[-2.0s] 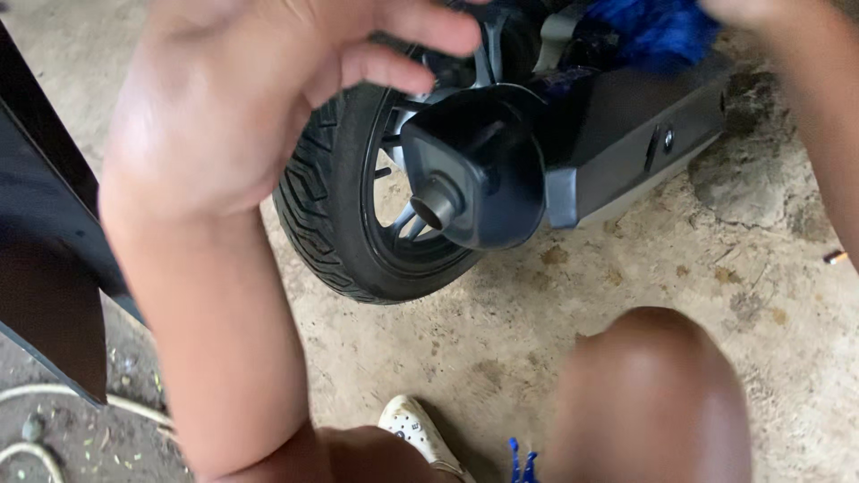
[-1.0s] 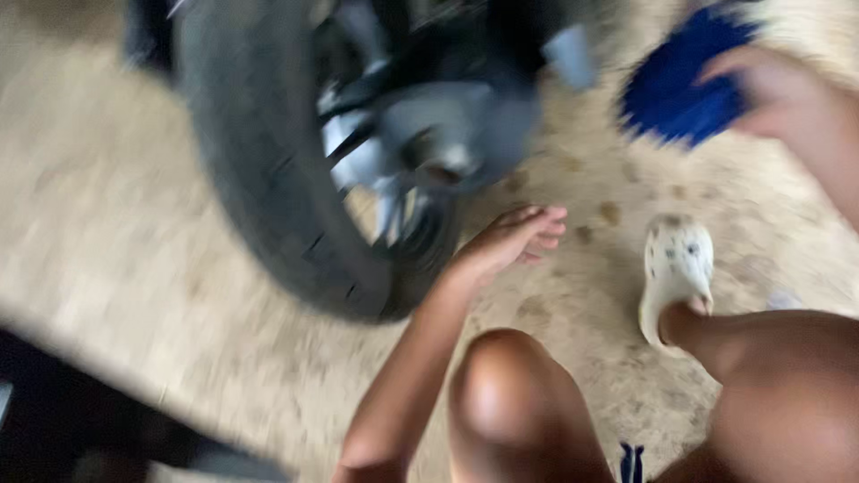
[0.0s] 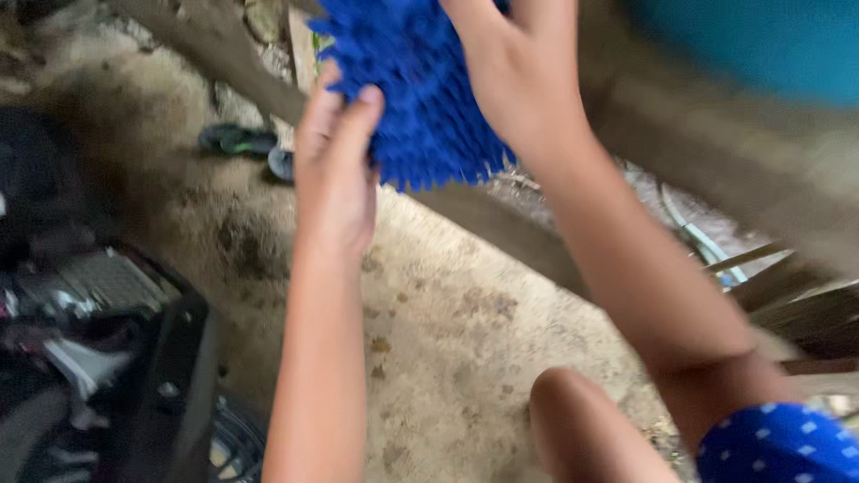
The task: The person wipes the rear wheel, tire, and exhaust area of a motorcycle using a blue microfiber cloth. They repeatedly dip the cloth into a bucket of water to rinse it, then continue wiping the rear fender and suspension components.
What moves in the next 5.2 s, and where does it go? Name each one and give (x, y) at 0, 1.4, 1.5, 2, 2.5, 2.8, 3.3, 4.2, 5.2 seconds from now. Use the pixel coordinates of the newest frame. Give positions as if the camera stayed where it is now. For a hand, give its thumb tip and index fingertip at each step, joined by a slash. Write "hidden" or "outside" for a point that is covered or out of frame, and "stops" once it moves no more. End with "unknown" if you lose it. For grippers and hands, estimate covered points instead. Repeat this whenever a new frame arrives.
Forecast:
blue chenille microfiber cloth: (413, 83) (542, 170) (546, 166) (588, 54) (595, 55) (576, 89) (567, 83) (572, 128) (356, 325)
left hand: (372, 93)/(356, 44) (519, 171)/(502, 156) (525, 145)/(518, 156) (589, 14)/(586, 22) outside (614, 25)/(590, 39) (536, 67)/(550, 77) (564, 76)/(565, 106) (325, 308)/(314, 305)
right hand: outside (575, 182)/(565, 151) (585, 152)/(574, 138) (657, 2)/(610, 9) (551, 104)/(539, 87) (533, 120)/(539, 98) (563, 93)/(588, 62) (547, 165)/(570, 153) (390, 352)/(381, 329)

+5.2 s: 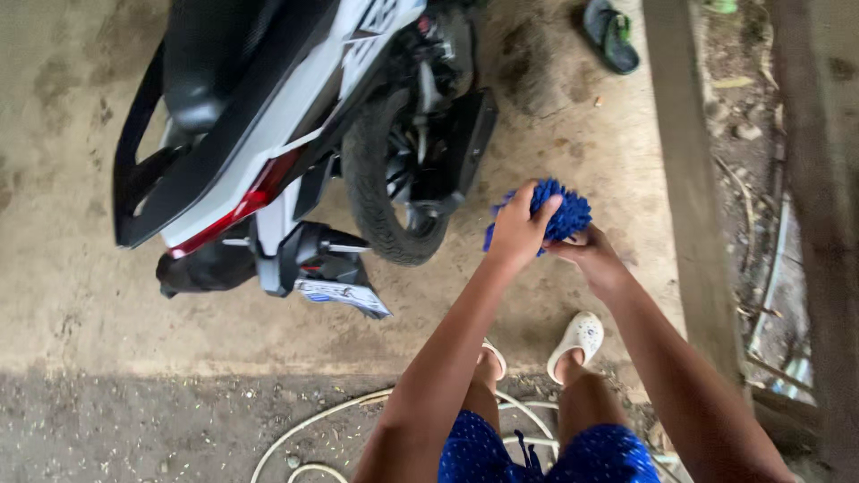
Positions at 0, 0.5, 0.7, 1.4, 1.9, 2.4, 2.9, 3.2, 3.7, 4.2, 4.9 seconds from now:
blue chenille microfiber cloth: (553, 215) (485, 244) (475, 238) (466, 244) (440, 250) (439, 248) (444, 250) (432, 256) (433, 261) (432, 239) (425, 222)
left hand: (557, 198)/(544, 183) (463, 230)/(453, 224) (451, 213)/(450, 212) (435, 254)/(433, 254) (431, 256)/(428, 248) stops
right hand: (554, 245)/(555, 223) (495, 235)/(489, 230) (493, 222)/(474, 220) (473, 227)/(456, 226) (430, 240)/(432, 240) (435, 251)/(432, 241) (436, 254)/(437, 244) (426, 258)/(424, 245) (422, 252)/(418, 245) (429, 248)/(424, 241) (422, 230)/(416, 225)

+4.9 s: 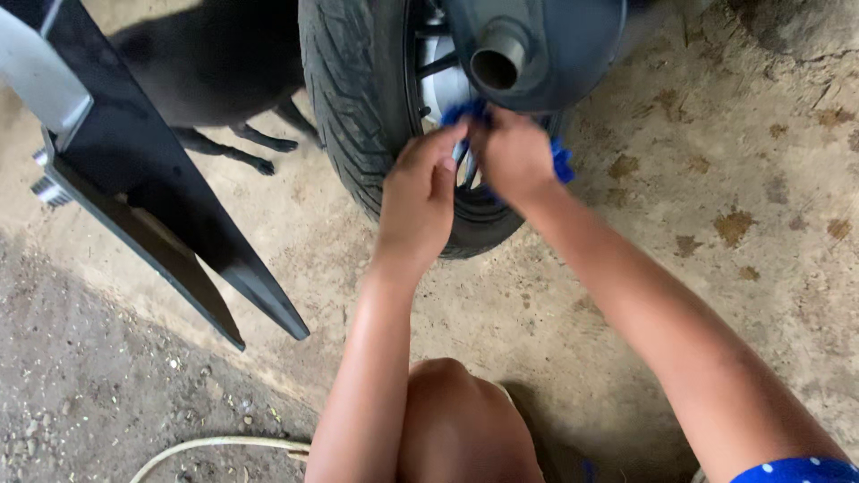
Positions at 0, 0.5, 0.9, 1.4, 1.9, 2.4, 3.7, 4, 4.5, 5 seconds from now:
blue chenille microfiber cloth: (491, 131) (499, 124) (510, 143) (535, 145) (532, 147) (523, 183) (504, 178) (500, 180) (507, 183) (500, 215)
left hand: (448, 154)/(460, 126) (438, 138)/(454, 115) (452, 144)/(463, 120) (472, 143)/(481, 120) (474, 144)/(477, 117) (461, 146)/(464, 125) (478, 149)/(478, 120) (478, 150)/(472, 113) (477, 153)/(475, 114) (482, 150)/(481, 112)
right hand: (478, 145)/(471, 132) (483, 133)/(464, 112) (501, 164)/(485, 146) (501, 167)/(471, 143) (493, 169)/(478, 144) (533, 140)/(528, 116) (506, 137)/(507, 116) (504, 140)/(507, 121) (507, 145)/(510, 120) (482, 193)/(474, 172)

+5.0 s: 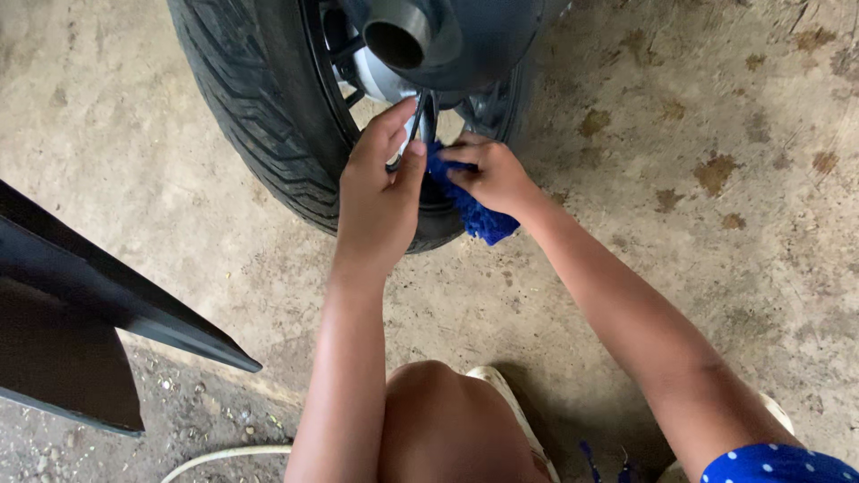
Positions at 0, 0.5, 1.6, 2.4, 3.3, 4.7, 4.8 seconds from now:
blue chenille microfiber cloth: (468, 199) (490, 201) (478, 207) (518, 161) (495, 230) (524, 177) (520, 163)
left hand: (421, 141)/(415, 98) (427, 141)/(423, 104) (431, 147)/(425, 111) (434, 145)/(427, 113) (451, 155)/(448, 124) (459, 158)/(454, 129) (459, 157)/(454, 127)
right hand: (446, 179)/(434, 157) (459, 194)/(463, 182) (460, 193)/(453, 177) (480, 150)/(468, 150) (468, 194)/(462, 177) (483, 164)/(476, 163) (478, 153)/(470, 151)

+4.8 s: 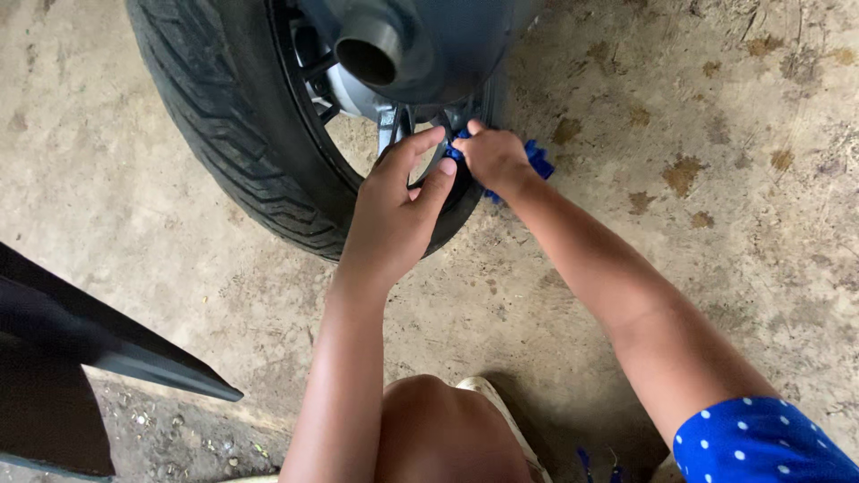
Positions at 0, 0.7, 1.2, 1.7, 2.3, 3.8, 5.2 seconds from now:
blue chenille microfiber cloth: (507, 164) (452, 178) (448, 181) (447, 176) (460, 146) (468, 153) (458, 209)
left hand: (449, 160)/(442, 130) (439, 169)/(435, 143) (444, 170)/(440, 142) (443, 174)/(439, 145) (430, 182)/(428, 148) (441, 184)/(435, 152) (409, 139)/(404, 136)
right hand: (465, 155)/(457, 153) (450, 138)/(468, 115) (453, 146)/(447, 133) (448, 147)/(462, 142) (469, 121)/(470, 97) (464, 112)/(468, 80) (446, 203)/(438, 180)

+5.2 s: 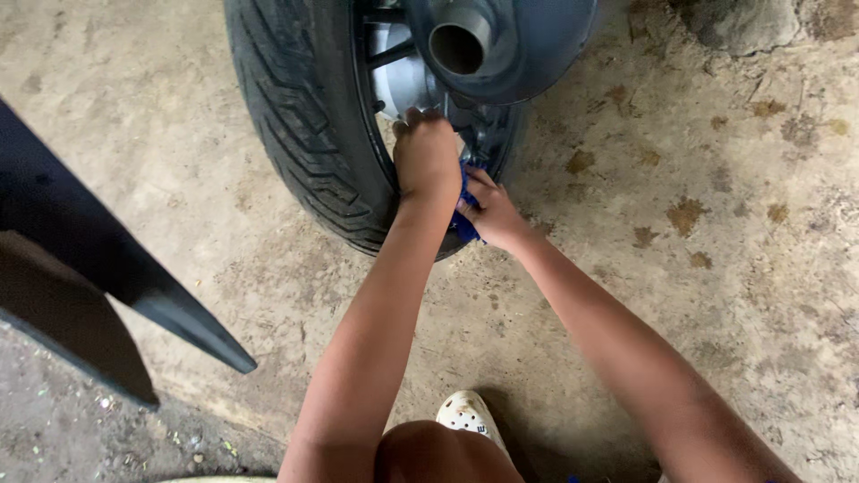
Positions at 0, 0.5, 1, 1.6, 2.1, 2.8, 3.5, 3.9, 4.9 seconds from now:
blue chenille microfiber cloth: (468, 204) (506, 156) (490, 180) hidden hidden (516, 172) (476, 226) (402, 146) (402, 84)
left hand: (435, 132)/(430, 128) (428, 143)/(419, 117) (431, 151)/(424, 135) (434, 156)/(425, 132) (436, 154)/(428, 136) (433, 152)/(425, 141) (405, 136)/(420, 105) (320, 96)/(325, 76) (320, 101)/(323, 79)
right hand: (458, 197)/(453, 175) (516, 150)/(519, 132) (503, 163)/(497, 154) (503, 100)/(497, 86) (505, 94)/(499, 79) (501, 132)/(495, 116) (470, 212)/(455, 189) (403, 147)/(398, 117) (424, 96)/(411, 39)

